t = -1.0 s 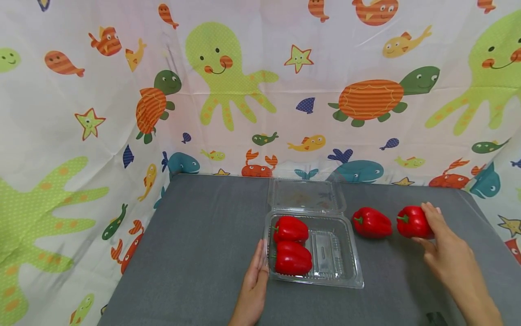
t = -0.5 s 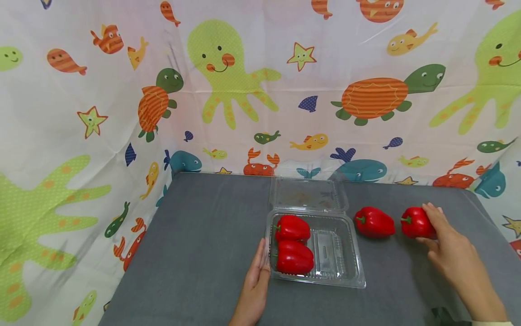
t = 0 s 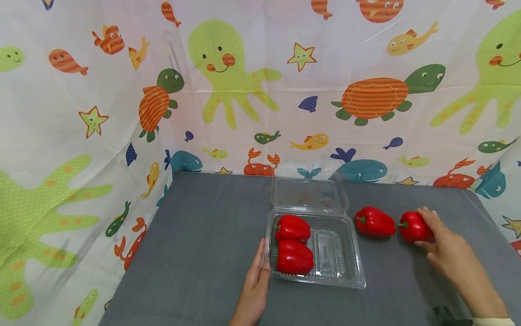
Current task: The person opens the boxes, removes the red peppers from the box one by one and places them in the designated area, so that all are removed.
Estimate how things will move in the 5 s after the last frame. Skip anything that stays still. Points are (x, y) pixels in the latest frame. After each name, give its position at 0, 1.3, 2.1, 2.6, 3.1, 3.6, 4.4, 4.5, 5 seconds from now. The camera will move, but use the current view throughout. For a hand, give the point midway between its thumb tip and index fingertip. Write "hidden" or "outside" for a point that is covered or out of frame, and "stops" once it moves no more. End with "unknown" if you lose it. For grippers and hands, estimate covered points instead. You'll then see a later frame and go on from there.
right hand: (419, 226) (416, 225) (355, 230) (303, 246) (291, 248) (293, 248) (292, 250) stops

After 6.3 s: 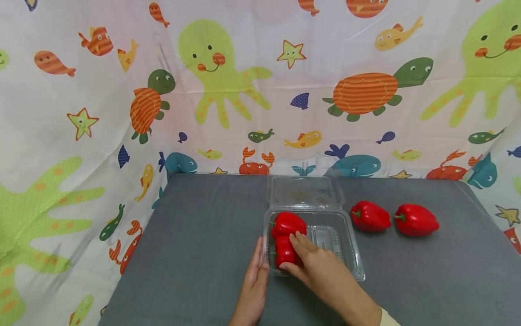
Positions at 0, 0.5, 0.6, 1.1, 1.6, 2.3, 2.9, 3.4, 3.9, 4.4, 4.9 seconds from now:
red bell pepper: (291, 252) (293, 252) (293, 252) (296, 251) (298, 252) (305, 248) (318, 241) (332, 236) (348, 233) (363, 231) (376, 234)
right hand: (287, 252) (289, 251) (290, 250) (292, 249) (294, 249) (302, 248) (316, 243) (330, 238) (345, 235) (361, 233) (374, 236)

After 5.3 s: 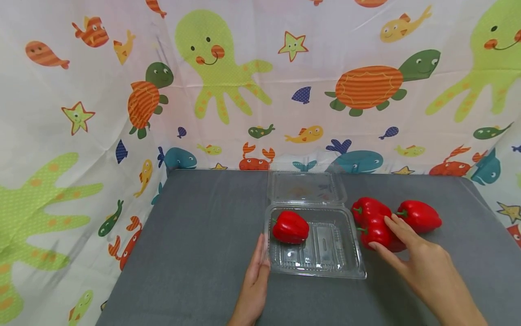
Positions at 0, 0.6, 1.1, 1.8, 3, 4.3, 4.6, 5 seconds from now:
right hand: (380, 235) (379, 237) (378, 239) (375, 241) (374, 245) (352, 243) (339, 243) (322, 242)

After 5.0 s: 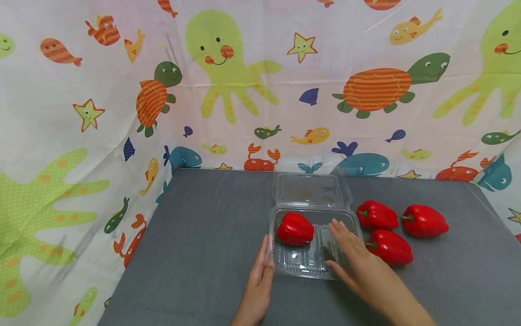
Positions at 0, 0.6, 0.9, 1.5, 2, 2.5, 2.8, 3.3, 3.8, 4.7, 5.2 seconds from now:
red bell pepper: (296, 229) (296, 229) (296, 229) (296, 229) (294, 229) (293, 229) (293, 231) (295, 233) (301, 228) (342, 214) (363, 213)
right hand: (327, 244) (308, 239) (299, 238) (292, 231) (292, 231) (292, 230) (293, 230) (294, 232) (303, 228) (349, 220) (368, 219)

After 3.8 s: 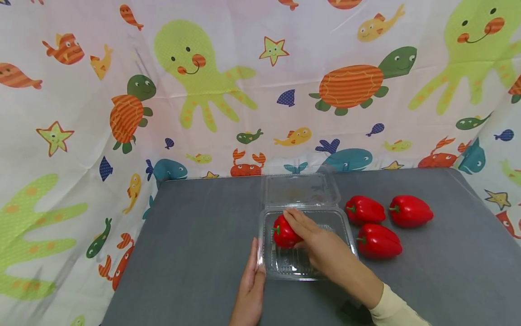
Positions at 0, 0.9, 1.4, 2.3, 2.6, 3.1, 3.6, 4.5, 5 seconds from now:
red bell pepper: (291, 230) (329, 212) (348, 209) (382, 209) (392, 210) (403, 213) (412, 219) (419, 228) (422, 234)
right hand: (292, 231) (335, 218) (354, 215) (385, 213) (395, 212) (405, 214) (416, 218) (422, 229) (423, 234)

